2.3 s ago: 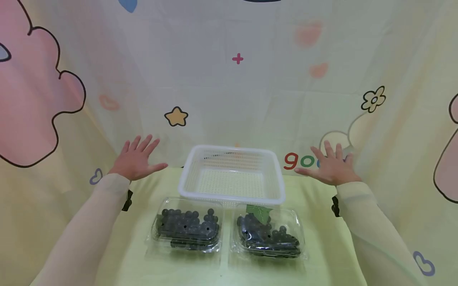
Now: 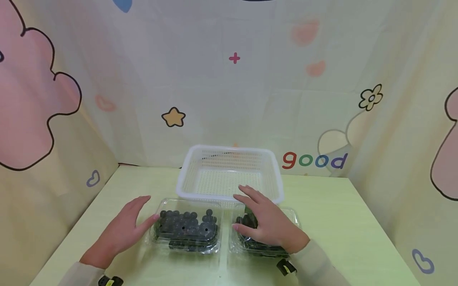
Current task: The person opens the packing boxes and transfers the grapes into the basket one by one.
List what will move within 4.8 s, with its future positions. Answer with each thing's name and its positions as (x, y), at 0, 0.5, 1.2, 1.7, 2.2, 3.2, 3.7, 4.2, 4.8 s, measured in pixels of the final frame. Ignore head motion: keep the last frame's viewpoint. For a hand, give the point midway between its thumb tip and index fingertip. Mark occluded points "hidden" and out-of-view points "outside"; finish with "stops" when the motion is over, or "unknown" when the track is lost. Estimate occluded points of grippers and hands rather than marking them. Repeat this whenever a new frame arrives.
left hand: (162, 201) (159, 207) (161, 213) (162, 217) (162, 218) stops
right hand: (236, 206) (225, 217) (201, 233) (188, 236) (182, 235) (177, 235) (167, 232) (162, 227) (162, 232)

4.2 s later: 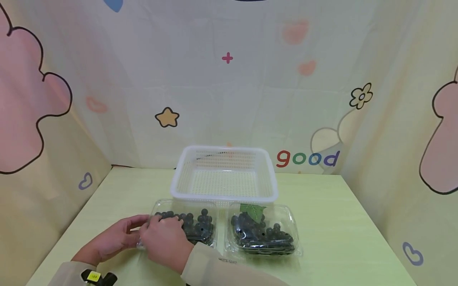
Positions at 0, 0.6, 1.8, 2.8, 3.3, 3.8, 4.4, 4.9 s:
clear plastic clamshell box: (180, 228) (181, 227) (180, 227) (180, 227) (181, 227) (180, 226) (169, 226) (156, 223)
bunch of dark grapes with a leaf: (182, 226) (182, 226) (182, 226) (182, 226) (182, 226) (182, 226) (169, 230) (158, 230)
left hand: (158, 221) (158, 222) (159, 222) (159, 222) (158, 222) (158, 223) (148, 218) (139, 212)
right hand: (157, 228) (157, 233) (181, 234) (202, 232) (202, 232) (203, 231) (189, 224) (175, 215)

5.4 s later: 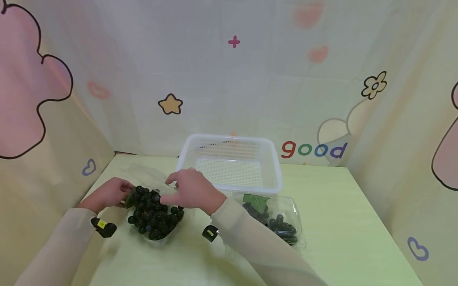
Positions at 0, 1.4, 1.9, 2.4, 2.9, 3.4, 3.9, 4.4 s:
clear plastic clamshell box: (154, 207) (146, 200) (145, 201) (143, 202) (141, 204) (137, 209) (137, 219) (137, 224)
bunch of dark grapes with a leaf: (154, 213) (143, 206) (143, 206) (138, 206) (133, 208) (124, 212) (116, 219) (113, 222)
left hand: (140, 189) (134, 174) (125, 200) (123, 199) (121, 197) (115, 198) (109, 200) (107, 202)
right hand: (171, 189) (164, 167) (163, 170) (170, 169) (178, 182) (179, 196) (181, 212) (185, 225)

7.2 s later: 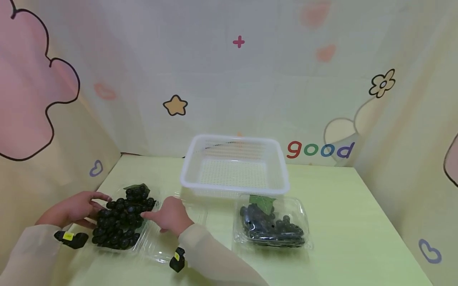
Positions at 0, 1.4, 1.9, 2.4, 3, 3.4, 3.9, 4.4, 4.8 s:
clear plastic clamshell box: (148, 224) (169, 226) (174, 227) stops
bunch of dark grapes with a leaf: (124, 219) (146, 222) (151, 223) (152, 223) (150, 223) stops
left hand: (115, 202) (135, 205) (140, 206) stops
right hand: (159, 213) (181, 219) (185, 219) (185, 204) (171, 201) (165, 204) (156, 206) (152, 206) (153, 205)

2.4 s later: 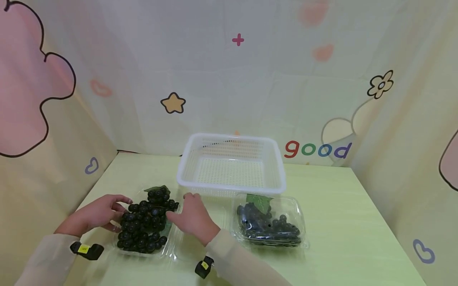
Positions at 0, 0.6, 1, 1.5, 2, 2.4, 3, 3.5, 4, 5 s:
bunch of dark grapes with a leaf: (148, 222) (147, 221) (146, 221) (145, 221) (145, 221) (144, 220) (144, 219) (145, 218) (143, 217) (141, 203)
right hand: (182, 202) (167, 199) (161, 202) (153, 204) (148, 204) (149, 203) (146, 206) (146, 206) (146, 206) (149, 196)

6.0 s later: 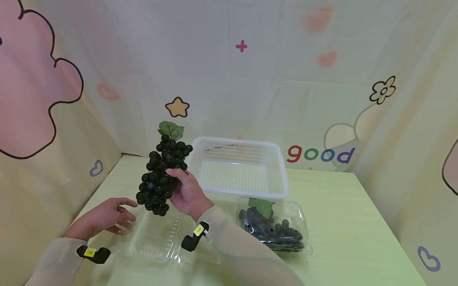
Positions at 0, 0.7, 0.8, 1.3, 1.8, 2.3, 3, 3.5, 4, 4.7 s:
bunch of dark grapes with a leaf: (163, 172) (183, 158) (187, 154) (204, 141) (212, 147) (213, 159) (210, 165) stops
right hand: (172, 167) (190, 150) (194, 146) (208, 133) (216, 138) (216, 145) (213, 154) (215, 157) (216, 159) (219, 158)

